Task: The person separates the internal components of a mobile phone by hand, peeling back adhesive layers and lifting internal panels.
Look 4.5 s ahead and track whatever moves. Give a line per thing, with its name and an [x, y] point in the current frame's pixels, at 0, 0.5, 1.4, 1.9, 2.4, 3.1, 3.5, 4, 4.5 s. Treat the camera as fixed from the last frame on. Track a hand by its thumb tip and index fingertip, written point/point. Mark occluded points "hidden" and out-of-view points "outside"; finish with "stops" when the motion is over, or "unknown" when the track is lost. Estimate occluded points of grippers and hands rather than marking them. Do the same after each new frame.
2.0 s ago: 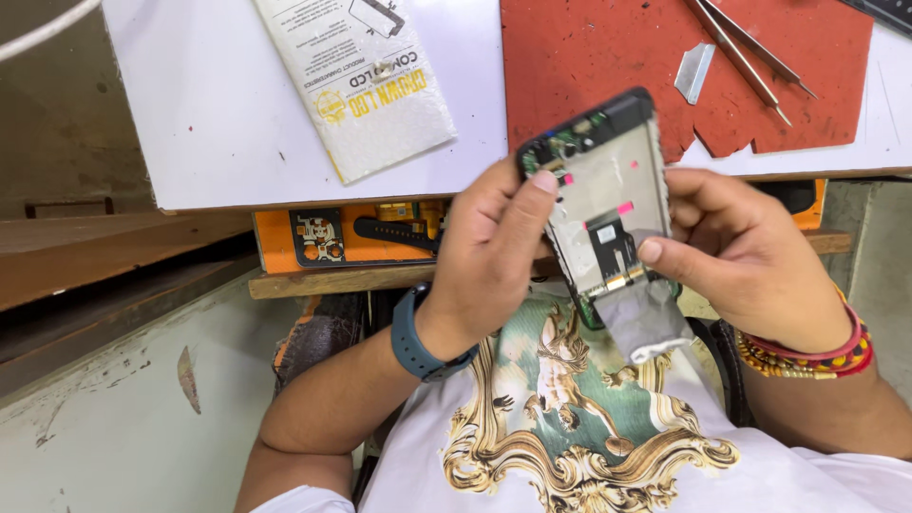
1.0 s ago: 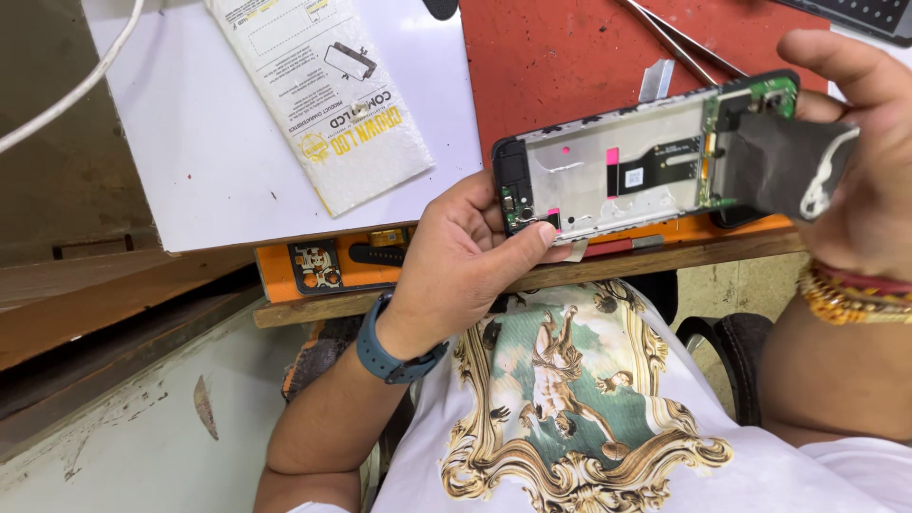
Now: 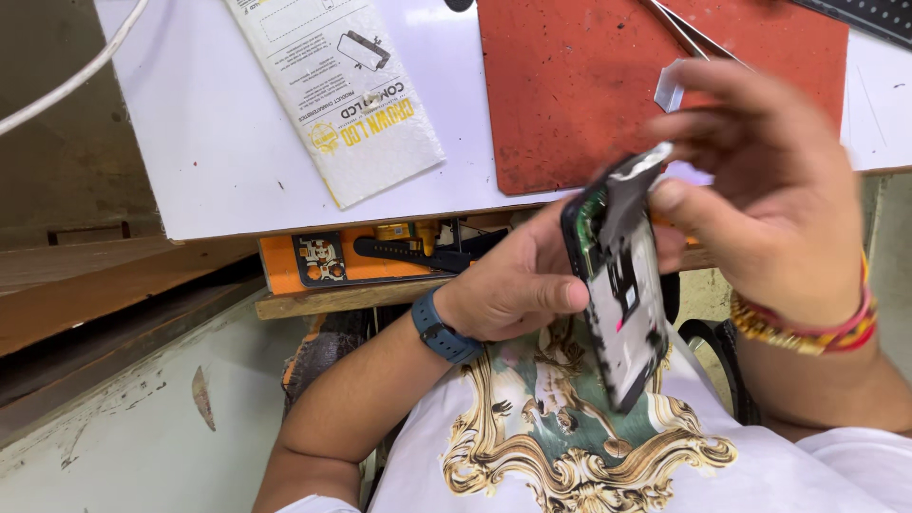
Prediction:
opened black smartphone chassis: [616, 285] [603, 276] [595, 249] [597, 260] [602, 265] [602, 268] [600, 265] [588, 266] [586, 268]
left hand: [580, 295]/[634, 207] [579, 294]/[600, 178] [591, 325]/[595, 175] [583, 305]/[604, 185] [591, 312]/[617, 195] [579, 289]/[607, 198] [578, 276]/[615, 223] [557, 224]/[623, 203] [554, 219]/[621, 201]
right hand: [674, 198]/[704, 98] [622, 246]/[634, 198] [607, 282]/[623, 215] [618, 278]/[634, 210] [620, 286]/[626, 226] [607, 284]/[616, 245] [601, 279]/[615, 248] [589, 271]/[598, 248] [585, 268]/[592, 245]

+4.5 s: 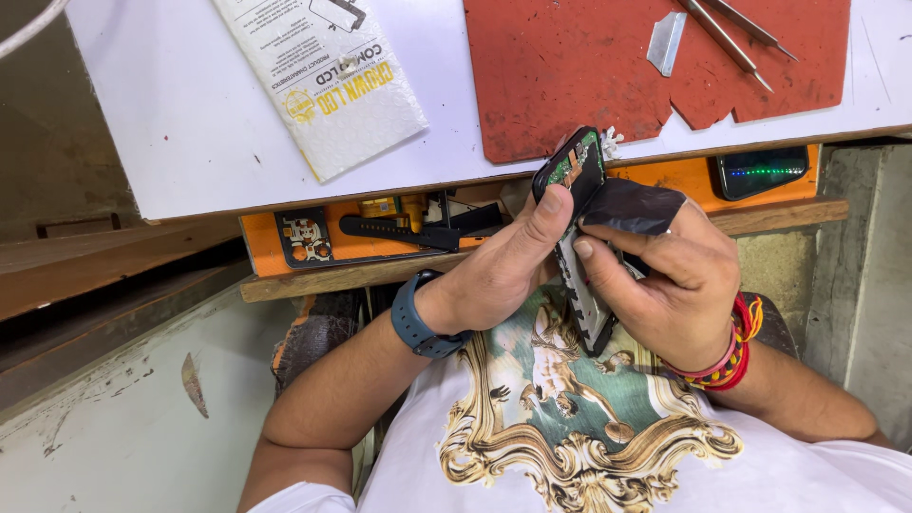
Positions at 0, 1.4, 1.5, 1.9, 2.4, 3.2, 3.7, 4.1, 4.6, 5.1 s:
left hand: [550, 190]/[621, 172] [543, 184]/[621, 182] [564, 198]/[625, 178] [590, 252]/[610, 186] [571, 203]/[616, 180] [574, 215]/[617, 179] [581, 225]/[591, 151] [588, 232]/[596, 152] [589, 239]/[591, 146] [596, 239]/[597, 150]
right hand: [583, 243]/[591, 218] [602, 226]/[618, 179] [609, 232]/[649, 202] [608, 229]/[614, 207] [590, 235]/[604, 213] [593, 233]/[603, 217] [599, 238]/[608, 223] [604, 242]/[614, 231] stops

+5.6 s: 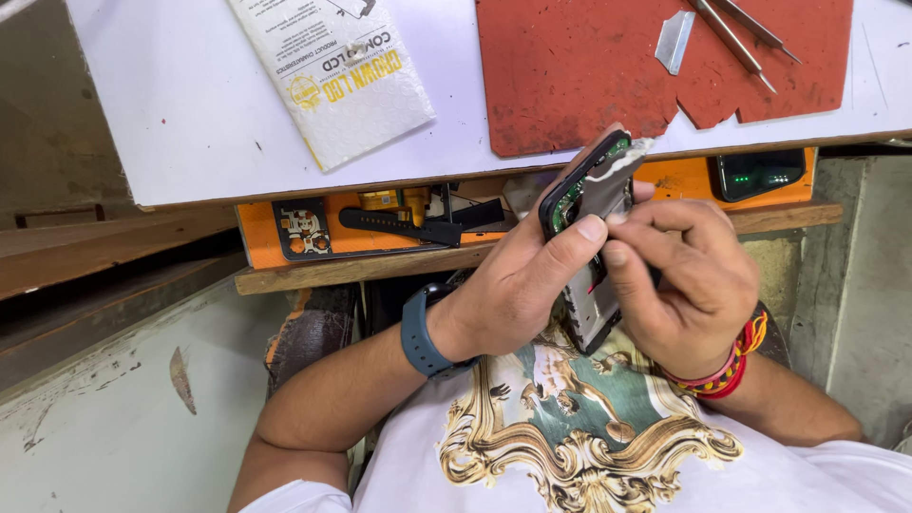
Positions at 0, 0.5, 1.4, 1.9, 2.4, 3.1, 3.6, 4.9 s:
opened black smartphone chassis: [589, 242] [585, 254] [583, 269] [580, 274] [586, 276] [565, 250] [555, 235] [556, 235]
left hand: [592, 226]/[615, 157] [569, 191]/[624, 173] [550, 187]/[607, 158] [552, 186]/[606, 155] [552, 189]/[608, 160] [504, 161]/[580, 124] [474, 160]/[583, 154] [486, 176]/[590, 171]
right hand: [612, 244]/[619, 228] [600, 243]/[645, 144] [588, 221]/[581, 177] [593, 236]/[606, 189] [607, 235]/[614, 197] [612, 230]/[682, 131] [557, 383]/[565, 253] [540, 376]/[568, 227]

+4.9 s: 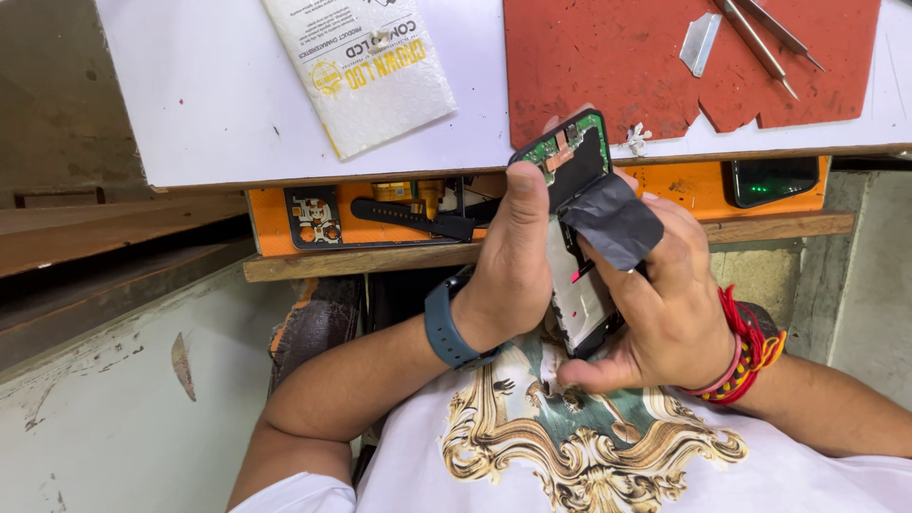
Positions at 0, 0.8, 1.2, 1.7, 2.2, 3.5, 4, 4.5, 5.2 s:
opened black smartphone chassis: [574, 235] [625, 162] [640, 175] [621, 229] [631, 247] [629, 221] [634, 219] [641, 219] [658, 237]
replacement screen with pink backing: hidden [626, 167] [639, 182] [631, 235] [641, 253] [663, 251] [664, 247] stops
left hand: [508, 174]/[609, 173] [582, 193]/[536, 84] [594, 200]/[584, 118] [608, 242]/[619, 164] [620, 282]/[644, 200] [611, 213]/[631, 182] [616, 249]/[646, 166] [602, 287]/[647, 175] [615, 286]/[659, 172]
right hand: [552, 375]/[586, 227] [688, 246]/[661, 211] [678, 242]/[655, 202] [673, 263]/[670, 208] [699, 201]/[711, 155] [706, 252]/[743, 166] [707, 238]/[755, 162] [701, 229]/[753, 161] [689, 236]/[743, 166]

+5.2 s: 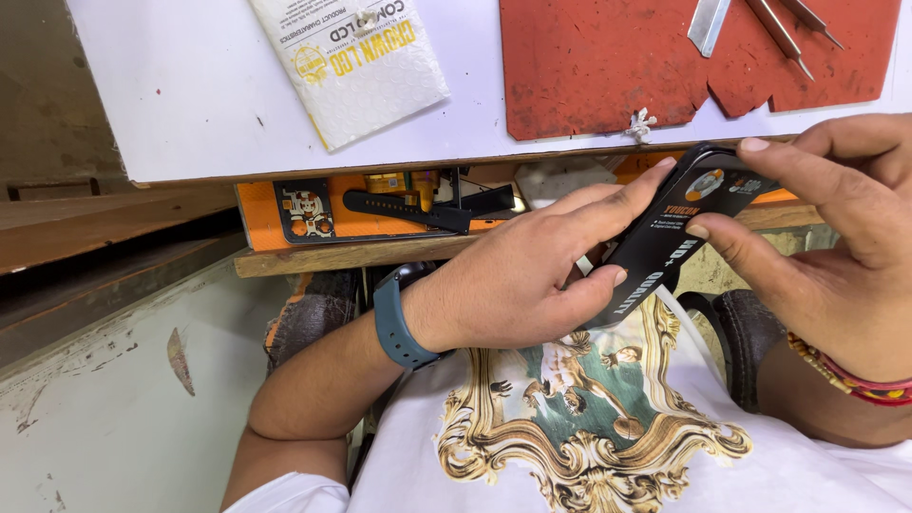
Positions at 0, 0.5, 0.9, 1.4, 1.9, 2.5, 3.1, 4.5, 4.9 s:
opened black smartphone chassis: [663, 228] [663, 234] [679, 245] [671, 265] [681, 250] [652, 211] [632, 201] [629, 242] [619, 243]
replacement screen with pink backing: [673, 235] [672, 240] [686, 254] [670, 277] [674, 271] [652, 233] [630, 219] [642, 246] [689, 298]
left hand: [617, 280]/[664, 160] [610, 285]/[677, 166] [606, 303]/[682, 208] [666, 311]/[676, 251] [635, 292]/[653, 241] [612, 254]/[629, 184] [564, 229]/[572, 165] [614, 351]/[647, 181] [599, 350]/[642, 179]
right hand: [695, 226]/[753, 152] [711, 220]/[747, 152] [734, 221]/[742, 180] [721, 271]/[729, 227] [719, 274]/[746, 220] [719, 256]/[757, 180] [710, 254]/[731, 214] [667, 245]/[646, 196] [747, 274]/[759, 273]

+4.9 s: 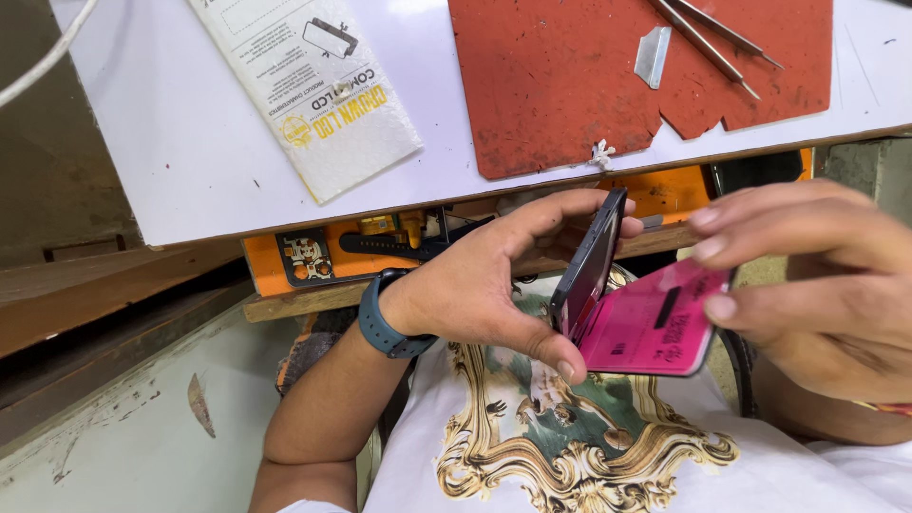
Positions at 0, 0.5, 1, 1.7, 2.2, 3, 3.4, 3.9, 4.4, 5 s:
opened black smartphone chassis: [587, 271] [586, 276] [601, 267] [614, 253] [545, 190] [554, 254] [578, 259] [590, 278] [598, 296] [595, 301]
replacement screen with pink backing: [656, 321] [673, 330] [686, 314] [653, 265] [588, 189] hidden hidden hidden hidden hidden
left hand: [572, 376]/[607, 206] [569, 381]/[603, 210] [585, 385]/[604, 204] [634, 365]/[619, 185] [589, 322]/[515, 131] [498, 334]/[562, 142] [546, 303]/[584, 157] [557, 298]/[595, 174] [565, 307]/[617, 196] [572, 310]/[612, 193]
right hand: [710, 295]/[716, 295] [764, 336]/[764, 265] [739, 298]/[765, 302] [685, 266]/[731, 160] [598, 348]/[588, 208] [671, 254]/[563, 273] [622, 278]/[635, 210] [621, 248]/[642, 185] [626, 213]/[639, 212] [611, 270]/[610, 236]

